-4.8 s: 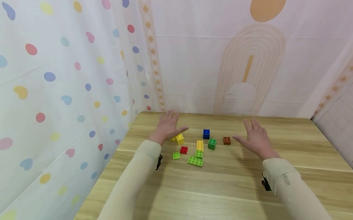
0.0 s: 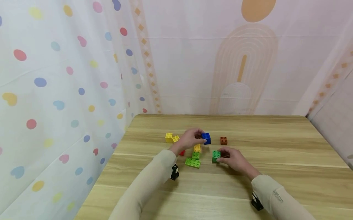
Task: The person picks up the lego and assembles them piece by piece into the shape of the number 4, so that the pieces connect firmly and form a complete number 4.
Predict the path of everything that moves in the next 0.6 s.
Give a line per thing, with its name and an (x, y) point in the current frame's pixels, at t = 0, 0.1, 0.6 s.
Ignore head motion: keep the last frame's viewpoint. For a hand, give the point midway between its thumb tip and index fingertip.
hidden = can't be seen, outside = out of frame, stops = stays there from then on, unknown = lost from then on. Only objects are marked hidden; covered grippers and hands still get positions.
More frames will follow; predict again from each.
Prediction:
blue square brick: (206, 139) (207, 139) (211, 145)
left hand: (197, 137) (198, 138) (202, 144)

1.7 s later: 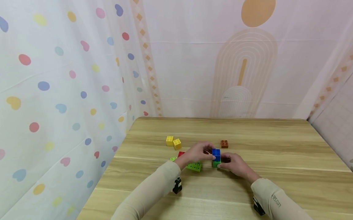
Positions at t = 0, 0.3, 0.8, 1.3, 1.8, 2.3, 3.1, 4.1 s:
left hand: (207, 154) (207, 154) (208, 155) (209, 156) (209, 156) (208, 155) (192, 147) (183, 160)

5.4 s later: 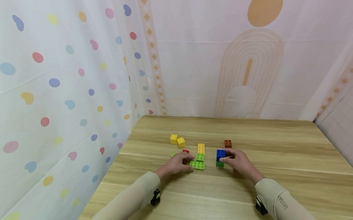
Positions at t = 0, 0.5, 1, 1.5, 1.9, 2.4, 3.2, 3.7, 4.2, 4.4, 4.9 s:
long lime green plate: (197, 165) (197, 165) (196, 164) (198, 157) (202, 151) (209, 146) (216, 150) stops
left hand: (186, 163) (186, 164) (185, 163) (187, 157) (191, 151) (199, 147) (206, 150) stops

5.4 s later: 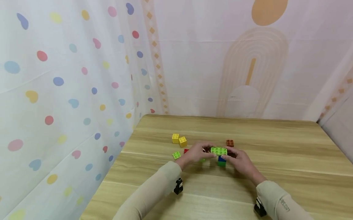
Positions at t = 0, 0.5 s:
left hand: (208, 151) (202, 141)

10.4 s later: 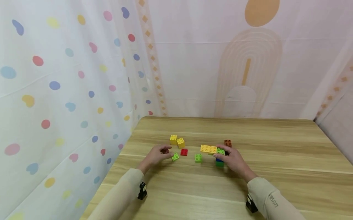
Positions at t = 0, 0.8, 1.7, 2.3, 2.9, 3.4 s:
small lime green square plate: (175, 156) (175, 157) (173, 155) (180, 148) (193, 150) (200, 152)
left hand: (165, 150) (167, 157) (166, 156) (172, 148) (184, 150) (192, 153)

